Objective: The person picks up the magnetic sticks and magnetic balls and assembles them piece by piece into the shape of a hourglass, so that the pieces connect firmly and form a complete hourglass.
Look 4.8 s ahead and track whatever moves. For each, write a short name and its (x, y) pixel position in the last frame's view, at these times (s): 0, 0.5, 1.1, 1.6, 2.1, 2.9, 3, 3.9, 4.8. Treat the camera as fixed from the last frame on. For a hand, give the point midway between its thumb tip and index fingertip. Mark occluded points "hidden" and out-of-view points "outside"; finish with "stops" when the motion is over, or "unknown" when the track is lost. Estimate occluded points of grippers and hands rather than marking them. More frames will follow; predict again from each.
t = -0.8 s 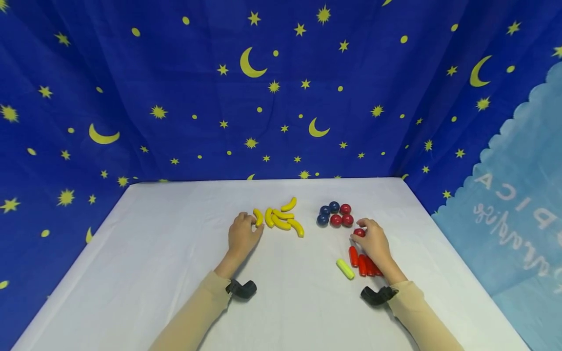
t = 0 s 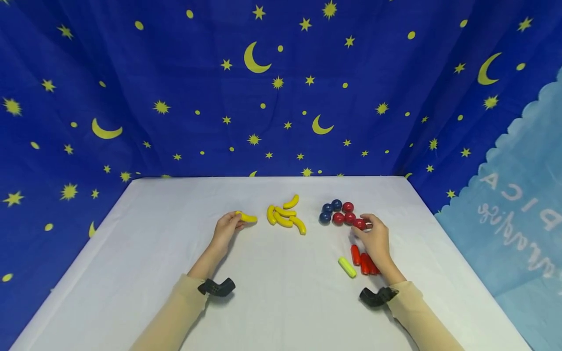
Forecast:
yellow curved magnetic stick: (248, 218) (255, 231) (272, 249) (273, 253) (269, 262) (262, 261) stops
red magnetic ball: (360, 224) (334, 225) (294, 235) (289, 240) (284, 245) (274, 241) (273, 241) (269, 238) (266, 238)
yellow curved magnetic stick: (299, 224) (299, 224) (299, 224) (299, 224) (299, 224) (300, 224) (301, 224) (288, 237) (284, 237)
left hand: (239, 215) (250, 221) (274, 239) (276, 241) (276, 246) (271, 243) stops
right hand: (354, 222) (328, 224) (290, 235) (283, 241) (282, 244) (301, 225) (303, 226) (290, 239) (309, 218)

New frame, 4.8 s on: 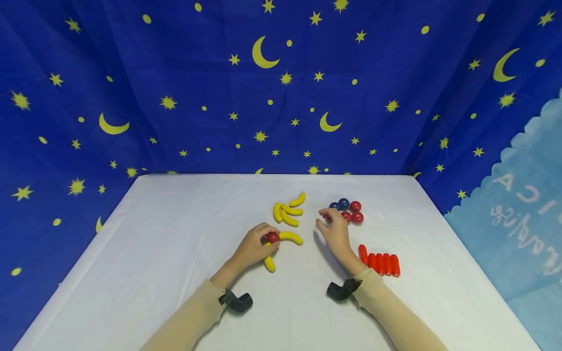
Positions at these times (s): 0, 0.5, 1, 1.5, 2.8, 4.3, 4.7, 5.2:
yellow curved magnetic stick: (269, 262) (267, 274) (269, 273) (278, 270) (282, 282) (285, 272) stops
red magnetic ball: (272, 237) (265, 253) (265, 253) (267, 253) (264, 269) (266, 265) (264, 267) (264, 271)
yellow curved magnetic stick: (291, 236) (282, 242) (279, 238) (278, 234) (267, 249) (264, 245) (263, 245) (258, 262)
dark blue magnetic ball: (332, 216) (332, 216) (327, 221) (309, 226) (281, 240) (276, 234) (272, 235) (267, 237)
yellow curved magnetic stick: (289, 220) (289, 220) (289, 220) (289, 220) (289, 220) (294, 232) (291, 234) (285, 236)
right hand: (316, 217) (326, 213) (323, 220) (304, 226) (293, 225) (298, 230) (291, 236) (314, 221)

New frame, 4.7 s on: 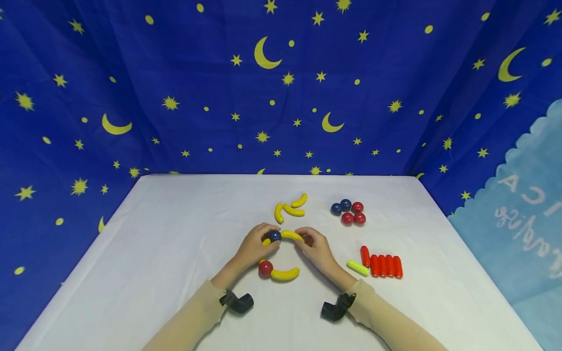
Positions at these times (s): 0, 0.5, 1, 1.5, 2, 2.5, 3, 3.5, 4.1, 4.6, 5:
yellow curved magnetic stick: (284, 275) (286, 276) (286, 274) (286, 272) (287, 271) (288, 271) (285, 274) (287, 271) (304, 263) (311, 257) (311, 257)
red magnetic ball: (265, 268) (266, 272) (266, 273) (267, 273) (268, 272) (269, 273) (268, 273) (274, 273) (292, 269) stops
yellow curved magnetic stick: (264, 246) (260, 262) (259, 263) (257, 263) (258, 263) (258, 263) (258, 263) (261, 264) (276, 261) stops
dark blue magnetic ball: (274, 236) (268, 237) (266, 239) (263, 236) (263, 236) (262, 236) (263, 236) (264, 237) (273, 239) stops
yellow curved magnetic stick: (292, 235) (287, 236) (285, 235) (281, 234) (280, 233) (280, 233) (280, 233) (282, 234) (291, 232) stops
red magnetic ball: (347, 218) (347, 218) (347, 217) (341, 219) (298, 239) (296, 241) (295, 242) (297, 243) (307, 240) stops
right hand: (293, 237) (315, 222) (343, 214) (336, 218) (294, 237) (294, 240) (285, 264) (285, 266) (298, 253) (323, 248) (349, 262)

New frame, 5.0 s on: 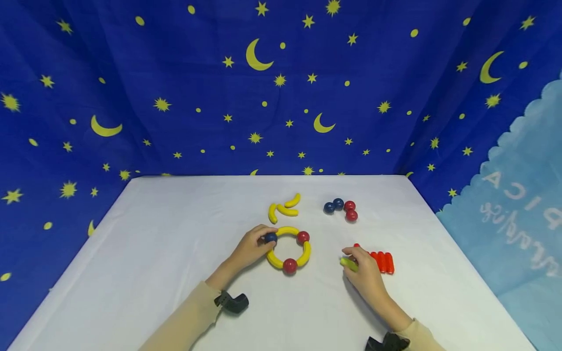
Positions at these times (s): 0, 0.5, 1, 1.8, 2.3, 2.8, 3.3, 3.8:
light green magnetic stick: (349, 263) (339, 248) (310, 227) (304, 228) stops
red straight magnetic stick: (357, 247) (357, 247) (357, 247) (357, 247) (357, 246) (353, 244) (314, 244) (291, 257)
right hand: (342, 260) (333, 245) (311, 223) (317, 226) (349, 238) (347, 238) (312, 239) (286, 258)

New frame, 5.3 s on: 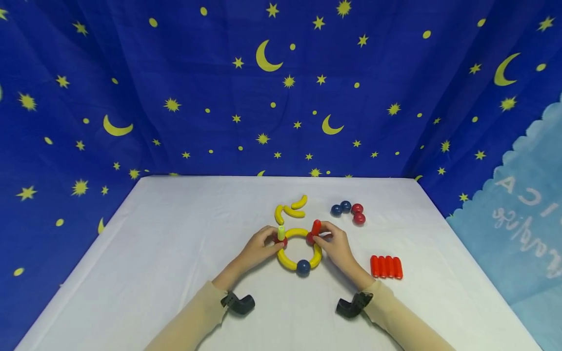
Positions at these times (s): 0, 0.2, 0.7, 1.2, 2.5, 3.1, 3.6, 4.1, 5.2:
red straight magnetic stick: (398, 267) (398, 267) (398, 267) (398, 267) (322, 244) (309, 257) stops
red magnetic ball: (359, 218) (359, 218) (359, 218) (359, 218) (359, 218) (359, 218) (359, 218) (360, 219) (317, 216)
right hand: (312, 232) (312, 229) (358, 238) (397, 261) (319, 244) (308, 251) (347, 214) (356, 218) (314, 215)

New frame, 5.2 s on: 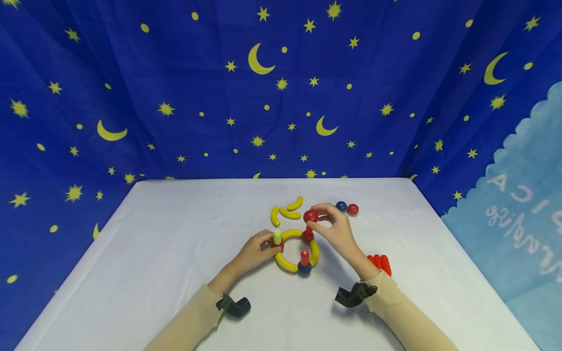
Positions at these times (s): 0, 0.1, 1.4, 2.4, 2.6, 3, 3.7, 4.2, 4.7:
yellow curved magnetic stick: (292, 233) (292, 233) (292, 233) (288, 236) (288, 235) (288, 238) (288, 240) (284, 260) (280, 262)
red magnetic ball: (307, 236) (307, 236) (307, 236) (308, 237) (307, 236) hidden hidden (286, 237) (280, 236)
dark blue magnetic ball: (304, 269) (304, 269) (304, 269) (309, 269) (308, 269) (313, 266) (317, 253) (320, 244) hidden
yellow curved magnetic stick: (285, 263) (285, 263) (285, 263) (289, 267) (289, 268) (294, 272) (301, 273) (312, 267) (310, 263)
red magnetic ball: (278, 246) (278, 246) (278, 246) (277, 246) (277, 247) (277, 252) (281, 265) (294, 270) (294, 270)
light green magnetic stick: (278, 237) (277, 237) (278, 236) (286, 244) (287, 244) (289, 246) (291, 249) (298, 253) (295, 253)
red straight magnetic stick: (309, 227) (309, 227) (309, 227) (309, 228) (309, 227) (300, 227) (296, 228) (291, 232) (285, 234)
red straight magnetic stick: (305, 257) (305, 257) (304, 256) (303, 254) (303, 254) (307, 252) (309, 246) (311, 240) (307, 237)
red magnetic ball: (311, 216) (309, 219) (303, 243) (297, 238) (298, 238) (300, 236) (300, 236) (301, 234) (295, 234)
left hand: (279, 248) (279, 248) (277, 243) (285, 247) (285, 247) (287, 251) (290, 254) (285, 242) (284, 235)
right hand: (308, 216) (306, 219) (299, 259) (310, 228) (308, 227) (310, 228) (303, 243) (306, 238) (300, 237)

